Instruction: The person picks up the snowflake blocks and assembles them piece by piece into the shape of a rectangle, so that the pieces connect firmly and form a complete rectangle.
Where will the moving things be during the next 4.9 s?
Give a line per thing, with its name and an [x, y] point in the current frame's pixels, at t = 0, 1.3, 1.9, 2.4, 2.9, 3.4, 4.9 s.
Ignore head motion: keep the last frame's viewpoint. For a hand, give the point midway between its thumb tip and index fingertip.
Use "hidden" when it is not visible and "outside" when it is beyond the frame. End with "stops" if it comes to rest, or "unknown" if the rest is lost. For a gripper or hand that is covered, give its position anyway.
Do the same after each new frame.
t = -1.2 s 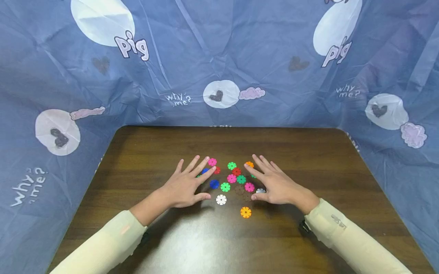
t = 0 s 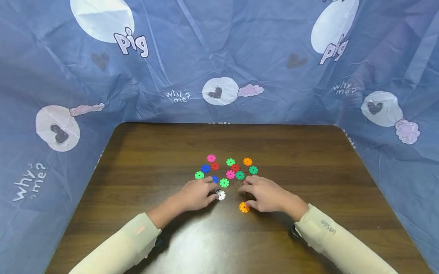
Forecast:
white snowflake block: [221, 195] [222, 189] [227, 182] [228, 182] [227, 182] [229, 182] [230, 188]
orange snowflake block: [244, 207] [240, 193] [237, 179] [238, 179] [236, 179] [236, 177] [230, 180]
left hand: [218, 190] [222, 188] [225, 180] [227, 180] [226, 180] [228, 179] [230, 177]
right hand: [239, 194] [237, 192] [234, 179] [234, 178] [232, 179] [232, 175] [230, 173]

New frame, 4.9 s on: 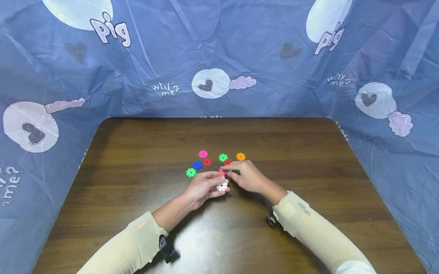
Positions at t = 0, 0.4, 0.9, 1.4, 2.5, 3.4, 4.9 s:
brown snowflake block: hidden [239, 188] [239, 188] [239, 187] [225, 173] [221, 170] [219, 173]
right hand: [223, 170] [235, 183] [236, 185] [236, 185] [221, 171] [218, 167] [227, 177]

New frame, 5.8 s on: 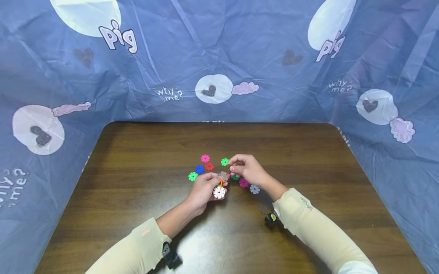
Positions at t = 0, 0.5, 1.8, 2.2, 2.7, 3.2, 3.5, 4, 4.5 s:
white snowflake block: [219, 193] [219, 195] [219, 194] [221, 201] stops
orange snowflake block: [222, 184] [222, 187] [221, 186] [221, 192] [218, 191] [218, 191] [218, 192] stops
brown snowflake block: [224, 177] [225, 179] [224, 178] [223, 185] [220, 185] hidden hidden hidden hidden
brown snowflake block: [230, 168] [226, 171] [223, 170] [223, 176] [221, 178] [222, 179] stops
pink snowflake block: [244, 183] [244, 183] [244, 183] [243, 183] [243, 183] [242, 177] [234, 166] [225, 167] [224, 169]
right hand: [227, 166] [224, 168] [219, 166] [219, 169] [238, 179] [241, 172] [231, 164] [224, 163] [223, 164]

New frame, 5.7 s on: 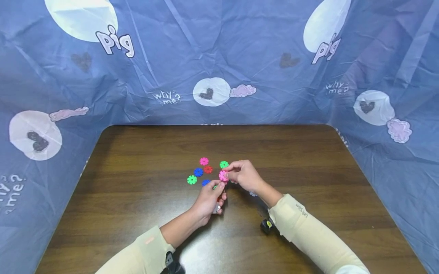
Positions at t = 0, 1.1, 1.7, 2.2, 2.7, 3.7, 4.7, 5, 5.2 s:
dark green snowflake block: [233, 179] [233, 179] [233, 179] [233, 179] [234, 178] [234, 177] [227, 171] stops

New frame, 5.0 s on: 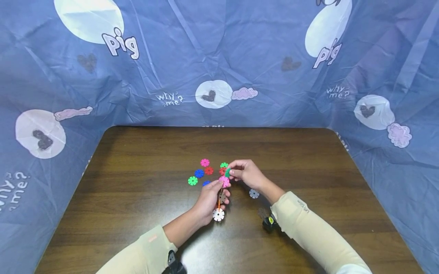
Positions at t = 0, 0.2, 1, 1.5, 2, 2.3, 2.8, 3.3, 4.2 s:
white snowflake block: [218, 215] [218, 215] [216, 210] [216, 212] [218, 214] [218, 214] [212, 220] stops
orange snowflake block: [219, 205] [219, 206] [216, 200] [216, 202] [219, 204] [218, 205] [212, 210] stops
brown snowflake block: [222, 198] [222, 197] [219, 193] [218, 195] [221, 197] [220, 197] [215, 202] stops
brown snowflake block: [223, 190] [223, 190] [219, 186] [219, 187] [222, 190] [220, 190] [215, 195] stops
pink snowflake block: [224, 182] [224, 181] [221, 176] [220, 179] [223, 181] [222, 182] [217, 187] stops
dark green snowflake block: [228, 173] [227, 172] [222, 167] [221, 168] [225, 172] [222, 172] [219, 178] stops
pink snowflake block: [226, 181] [226, 181] [226, 181] [226, 181] [226, 181] [226, 181] [226, 181] [223, 180] [220, 168]
left hand: [225, 182] [225, 181] [220, 176] [219, 178] [223, 179] [223, 176] [218, 178] stops
right hand: [226, 170] [225, 169] [217, 164] [216, 166] [219, 169] [217, 168] [217, 171] [221, 178] [218, 165]

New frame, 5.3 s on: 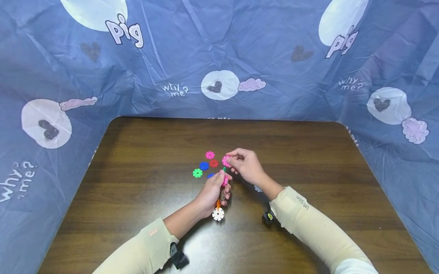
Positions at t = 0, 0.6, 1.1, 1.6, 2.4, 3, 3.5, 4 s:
pink snowflake block: [225, 180] [226, 182] [226, 182] [224, 182] [223, 186] [220, 187] stops
dark green snowflake block: [225, 170] [226, 171] [226, 173] [226, 175] [225, 179] [221, 179] [219, 180] [217, 178]
pink snowflake block: [226, 161] [227, 162] [226, 165] [224, 166] [223, 171] [220, 171] stops

